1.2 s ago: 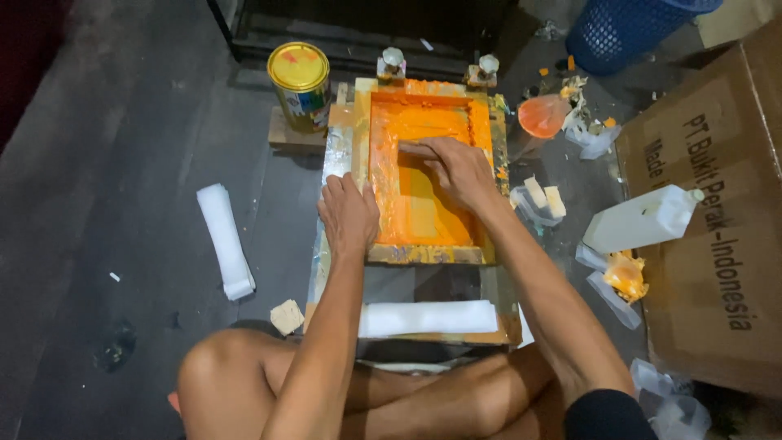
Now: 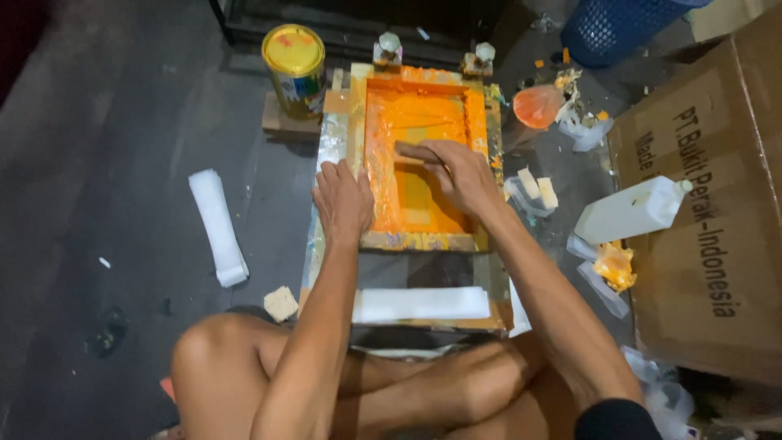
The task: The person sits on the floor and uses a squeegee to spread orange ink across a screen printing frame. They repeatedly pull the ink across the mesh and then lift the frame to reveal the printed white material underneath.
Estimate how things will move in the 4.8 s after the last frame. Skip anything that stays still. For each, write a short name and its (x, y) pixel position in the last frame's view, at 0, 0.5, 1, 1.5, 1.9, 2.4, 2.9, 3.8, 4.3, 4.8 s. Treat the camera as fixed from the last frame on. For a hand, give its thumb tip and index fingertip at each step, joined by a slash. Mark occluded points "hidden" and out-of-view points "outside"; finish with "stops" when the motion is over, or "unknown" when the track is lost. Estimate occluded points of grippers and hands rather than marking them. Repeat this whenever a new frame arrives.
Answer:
wooden squeegee: (419, 152) (399, 205) (404, 247) (410, 132) (412, 245) (420, 197) (402, 164) (428, 139) (404, 204) (425, 255)
right hand: (429, 161)/(418, 145) (415, 202)/(402, 198) (427, 235)/(416, 230) (416, 152)/(408, 144) (432, 236)/(425, 230) (427, 205)/(414, 199) (414, 179)/(407, 175) (433, 153)/(422, 143) (419, 211)/(410, 205) (429, 235)/(417, 228)

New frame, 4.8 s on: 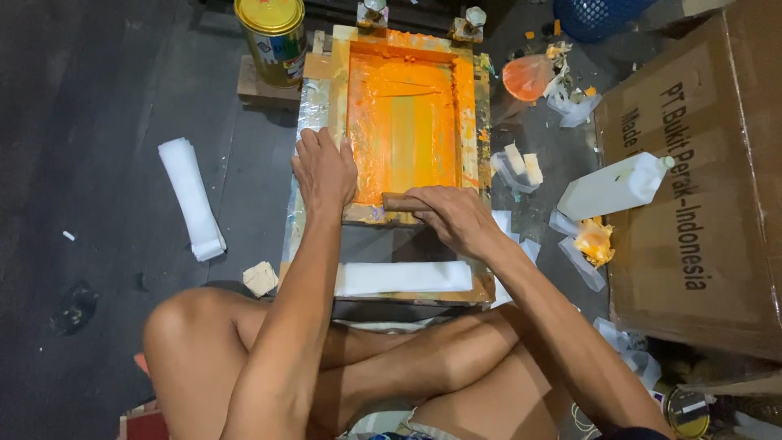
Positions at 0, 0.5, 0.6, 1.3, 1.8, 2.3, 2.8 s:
wooden squeegee: (408, 202) (484, 171) (486, 181) (559, 210) stops
wooden screen printing frame with orange ink: (403, 126) (403, 126) (402, 129) (415, 125) (421, 102) (421, 100) (412, 129)
single white fabric strip: hidden hidden hidden (408, 215) (408, 215) (398, 207) (468, 280)
left hand: (346, 140)/(328, 135) (345, 139)/(328, 134) (349, 149)/(328, 140) (359, 197)/(324, 155) (357, 145)/(318, 107) (356, 141)/(316, 105) (358, 207)/(323, 159)
right hand: (416, 207)/(403, 200) (458, 178)/(473, 172) (463, 182)/(481, 172) (407, 263)/(408, 253) (400, 249)/(403, 224) (399, 244)/(400, 243) (537, 228)/(525, 221)

